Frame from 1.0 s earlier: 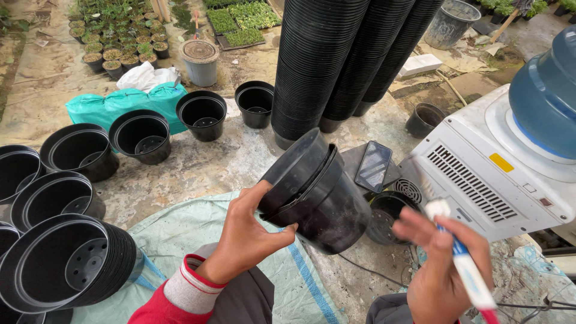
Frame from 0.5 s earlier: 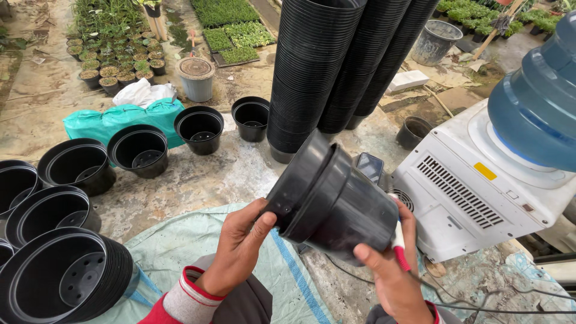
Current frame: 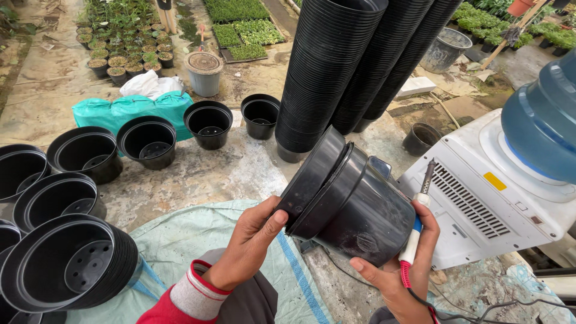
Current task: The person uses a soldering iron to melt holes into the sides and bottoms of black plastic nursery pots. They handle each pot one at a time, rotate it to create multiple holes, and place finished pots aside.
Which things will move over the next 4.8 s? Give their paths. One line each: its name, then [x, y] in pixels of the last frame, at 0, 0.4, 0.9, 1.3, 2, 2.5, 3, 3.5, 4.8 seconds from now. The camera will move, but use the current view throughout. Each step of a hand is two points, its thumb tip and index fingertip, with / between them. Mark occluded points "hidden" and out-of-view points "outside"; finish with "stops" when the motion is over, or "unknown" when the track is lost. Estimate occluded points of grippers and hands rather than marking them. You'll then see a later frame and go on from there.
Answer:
nested black plastic pots: [345, 198] [339, 198] [305, 193] [306, 196] [336, 197] [329, 193] [305, 185] [303, 184] [290, 183]
white and blue soldering iron: [417, 221] [407, 218] [426, 259] [384, 279] [408, 231] [419, 217] [379, 291] [372, 290] [356, 280]
left hand: [283, 213]/[303, 209] [311, 242]/[307, 209] [290, 230]/[278, 210] [299, 234]/[291, 217] [319, 256]/[302, 226] [314, 250]/[292, 241] [303, 235]/[285, 226] [303, 234]/[289, 223] [301, 231]/[287, 228]
right hand: [355, 258]/[415, 202] [355, 252]/[405, 196] [455, 280]/[445, 269] [409, 290]/[403, 278] [383, 234]/[398, 204] [389, 238]/[428, 204] [402, 318]/[400, 289] [395, 317]/[387, 292] [373, 303]/[372, 280]

